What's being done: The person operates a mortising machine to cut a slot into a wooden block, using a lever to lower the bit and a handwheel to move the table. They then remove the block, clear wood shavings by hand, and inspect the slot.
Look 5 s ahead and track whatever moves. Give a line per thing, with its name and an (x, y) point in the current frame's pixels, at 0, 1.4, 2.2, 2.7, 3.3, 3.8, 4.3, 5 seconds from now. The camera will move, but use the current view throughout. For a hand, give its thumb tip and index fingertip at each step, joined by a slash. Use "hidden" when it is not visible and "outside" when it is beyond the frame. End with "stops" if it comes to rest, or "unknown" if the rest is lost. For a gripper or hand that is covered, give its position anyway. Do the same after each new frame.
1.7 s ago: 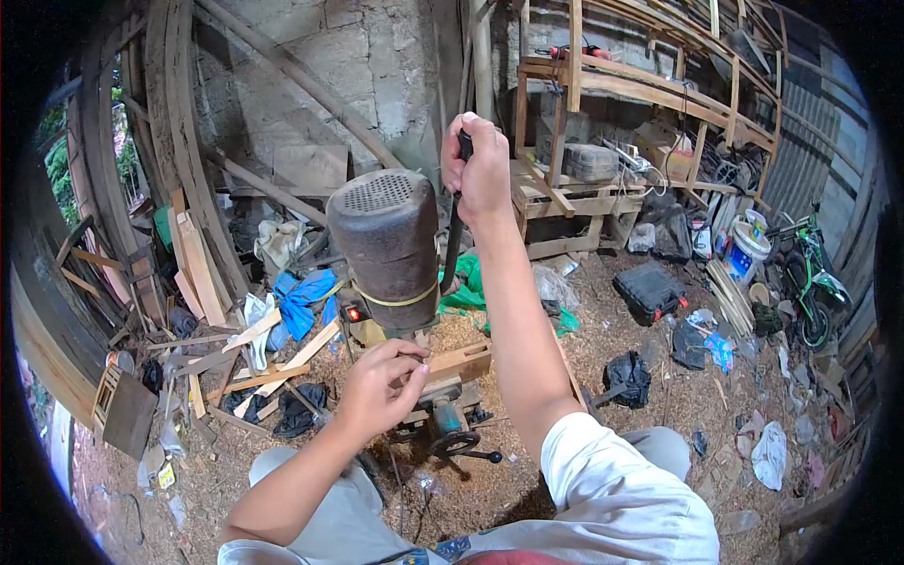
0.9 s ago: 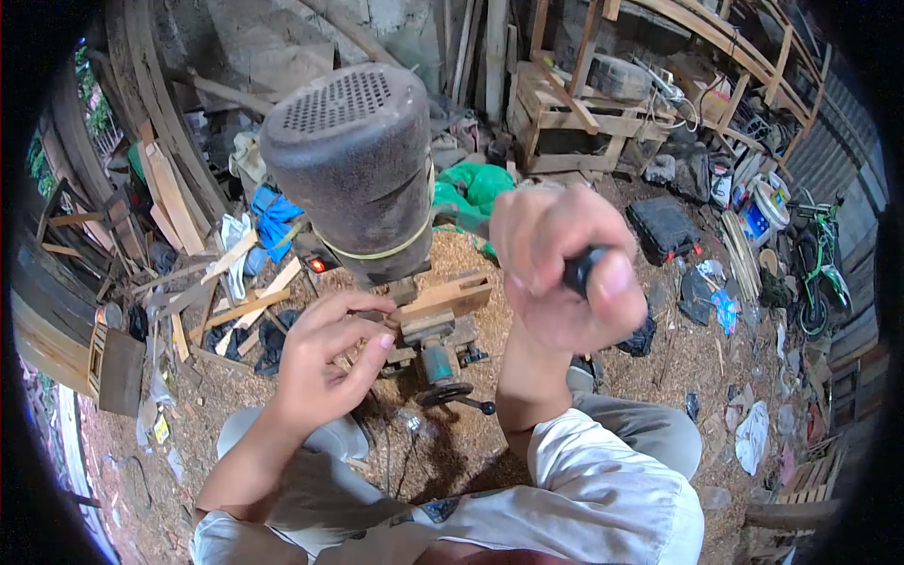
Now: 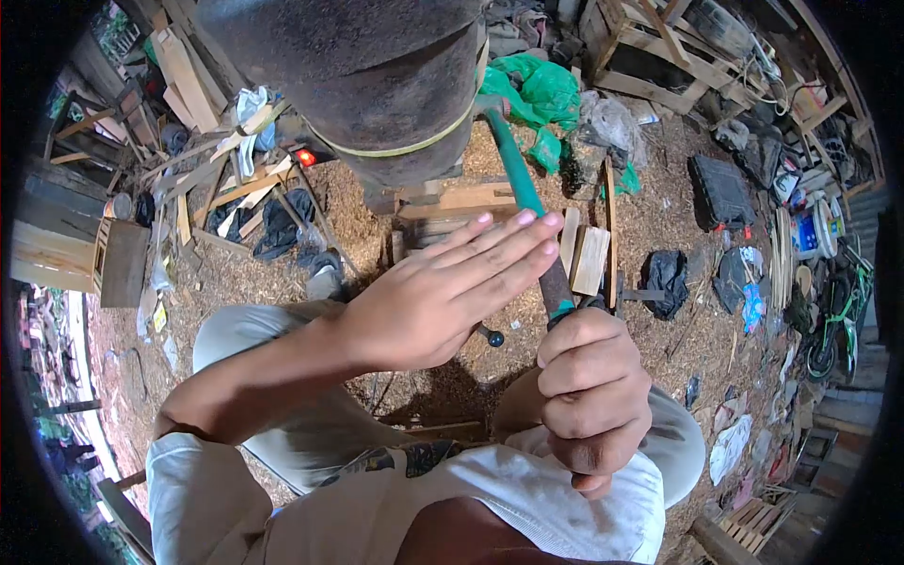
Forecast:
long green lever with black grip: (534, 215) (351, 285) (433, 304) hidden (484, 24) (498, 48) hidden hidden
metal crank handle with black ball knob: (489, 335) (489, 335) (489, 335) (489, 335) (476, 341) (473, 344) (465, 352) (468, 331)
left hand: (477, 294)/(549, 246) (464, 310)/(516, 288) (451, 302)/(503, 289) (440, 330)/(522, 295) (437, 392)/(451, 354) (412, 409)/(418, 375) (408, 419)/(403, 388) (397, 371)/(388, 343)
right hand: (600, 493)/(571, 431) (444, 413)/(483, 417) (446, 376)/(478, 372) (515, 512)/(514, 473) (536, 41)/outside (531, 10)/outside (496, 260)/(525, 267) (473, 346)/(495, 341)

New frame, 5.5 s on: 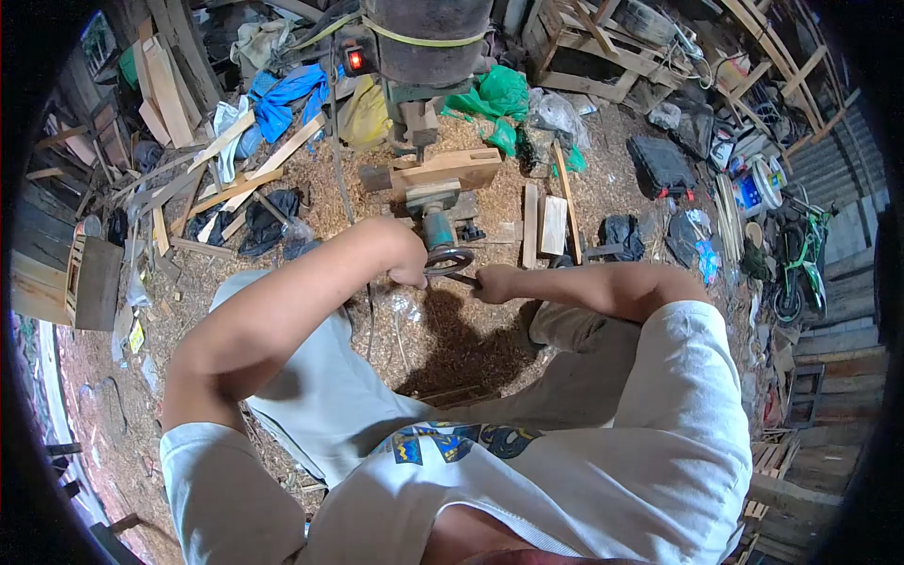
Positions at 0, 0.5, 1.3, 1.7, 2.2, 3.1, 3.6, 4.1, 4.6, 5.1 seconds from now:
long green lever with black grip: hidden hidden outside outside outside outside outside outside (621, 37) (573, 75)
left hand: (420, 288)/(403, 272) (424, 290)/(409, 272) (429, 267)/(424, 244) (443, 257)/(441, 227) (440, 258)/(440, 227) (431, 273)/(431, 246) (453, 237)/(447, 215) (480, 196)/(468, 150) (478, 184)/(487, 102) (491, 169)/(515, 96)
right hand: (463, 299)/(482, 293) (464, 303)/(480, 291) (512, 217)/(531, 208) (489, 48)/(489, 55) outside outside outside outside (664, 18)/(626, 34) (652, 131)/(623, 136)

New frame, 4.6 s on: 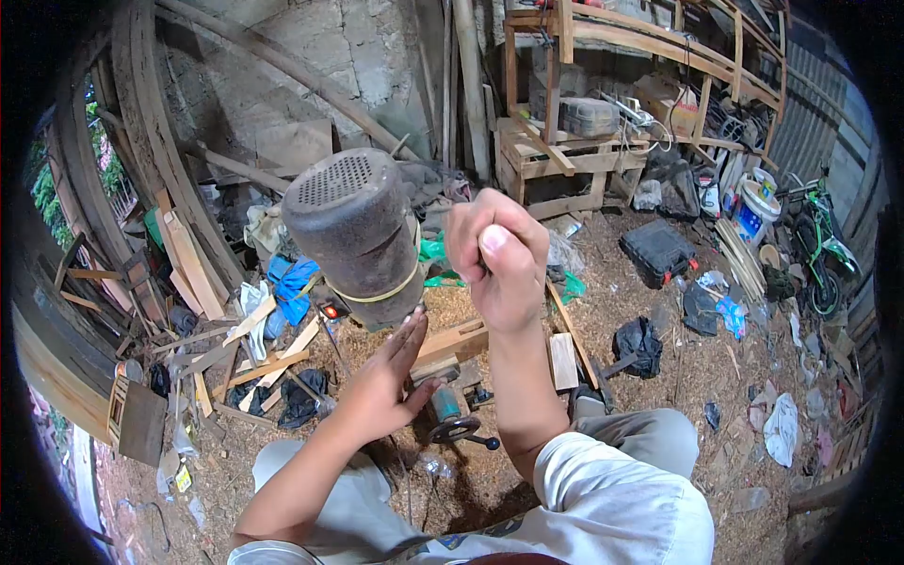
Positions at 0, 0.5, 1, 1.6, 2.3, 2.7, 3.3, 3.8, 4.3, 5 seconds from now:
long green lever with black grip: (473, 254) (470, 283) (477, 324) (460, 344) (479, 351) (487, 367) (474, 354) (480, 368) (409, 175) (431, 209)
left hand: (433, 385)/(423, 316) (444, 368)/(444, 304) (449, 369)/(462, 317) (449, 380)/(469, 321) (460, 371)/(475, 343) (458, 403)/(478, 383) (451, 403)/(481, 384) (449, 389)/(476, 349) (454, 475)/(463, 458) (445, 486)/(454, 465)
right hand: (484, 231)/(470, 256) (507, 346)/(498, 347) (530, 417)/(509, 404) (509, 327)/(514, 409) (464, 454)/(493, 443) (474, 466)/(489, 458) (470, 461)/(490, 455) (461, 416)/(488, 439) (455, 178)/(433, 142) (435, 190)/(416, 190)

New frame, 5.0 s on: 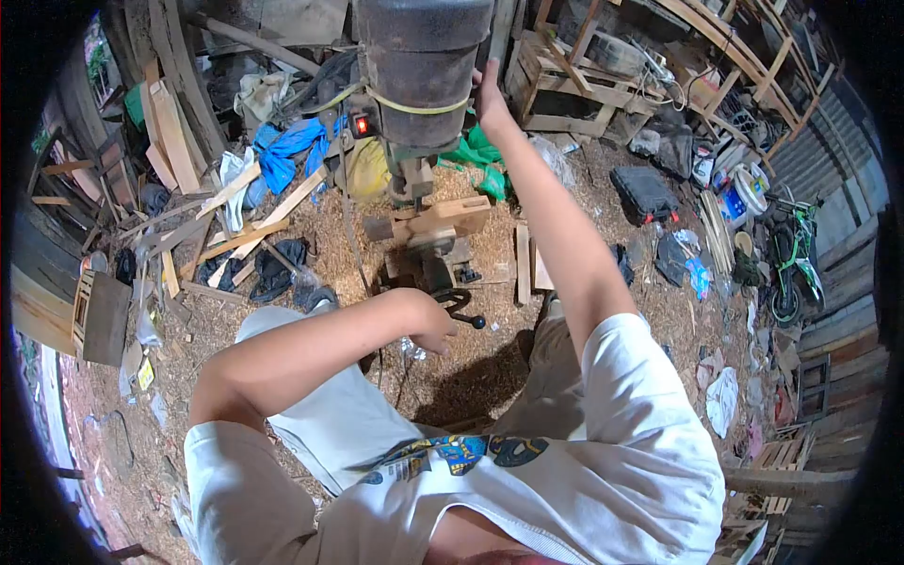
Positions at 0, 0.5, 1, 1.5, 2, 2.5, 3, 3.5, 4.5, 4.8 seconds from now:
left hand: (443, 355)/(449, 335) (423, 203)/(410, 193) (365, 136)/(325, 108) (355, 134)/(314, 96) (356, 132)/(307, 94) (366, 138)/(299, 105) (352, 143)/(299, 118) (349, 158)/(315, 131) (352, 174)/(334, 148) (357, 175)/(343, 150)
right hand: (487, 63)/(458, 62) (490, 174)/(485, 175) (479, 312)/(466, 293) (478, 312)/(467, 290) (481, 318)/(472, 293) (480, 322)/(474, 300) (442, 325)/(443, 279) (414, 305)/(455, 276) (422, 293)/(466, 288) (435, 297)/(429, 308)

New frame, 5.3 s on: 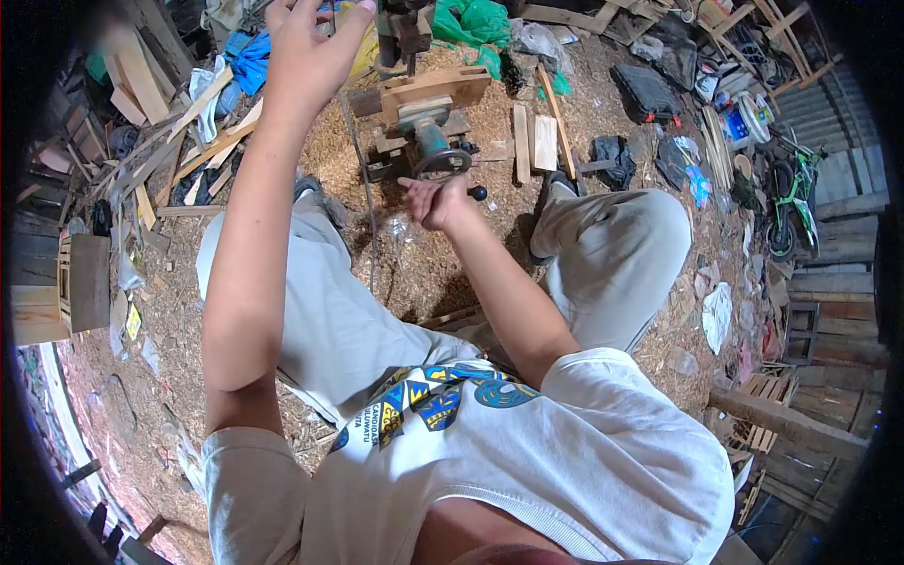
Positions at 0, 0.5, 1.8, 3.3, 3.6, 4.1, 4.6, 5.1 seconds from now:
slotted wooden block: (436, 89) (436, 89) (429, 87) (433, 88) (452, 86) (495, 88) (513, 77) (519, 64)
left hand: (363, 7)/outside (368, 13)/outside outside/(432, 6) outside outside outside outside/(460, 10) (484, 74)/(480, 36)
right hand: (463, 156)/(412, 183) (413, 178)/(463, 139) (457, 84)/(454, 67) (464, 89)/(454, 74) (483, 84)/(475, 75) (516, 85)/(513, 68) (546, 81)/(539, 61) (564, 74)/(558, 51)

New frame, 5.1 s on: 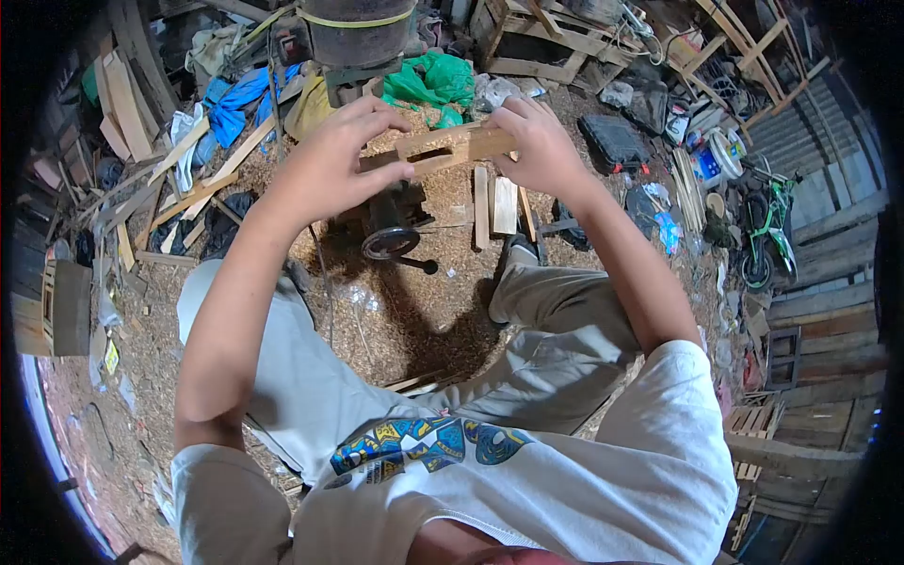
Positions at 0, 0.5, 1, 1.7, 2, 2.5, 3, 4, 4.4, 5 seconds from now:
slotted wooden block: (455, 145) (434, 177) (430, 191) (420, 226) (415, 223) (409, 216) (402, 211) (453, 252) stops
left hand: (404, 172)/(402, 128) (372, 215)/(402, 146) (351, 227)/(387, 167) (350, 241)/(362, 160) (345, 240)/(359, 161) unknown
right hand: (501, 153)/(494, 129) (490, 187)/(480, 157) (484, 203)/(465, 169) (455, 233)/(450, 201) (451, 230)/(445, 193) (447, 231)/(439, 196) (449, 226)/(439, 195) (476, 285)/(442, 217) (479, 285)/(444, 220) (472, 285)/(443, 226)

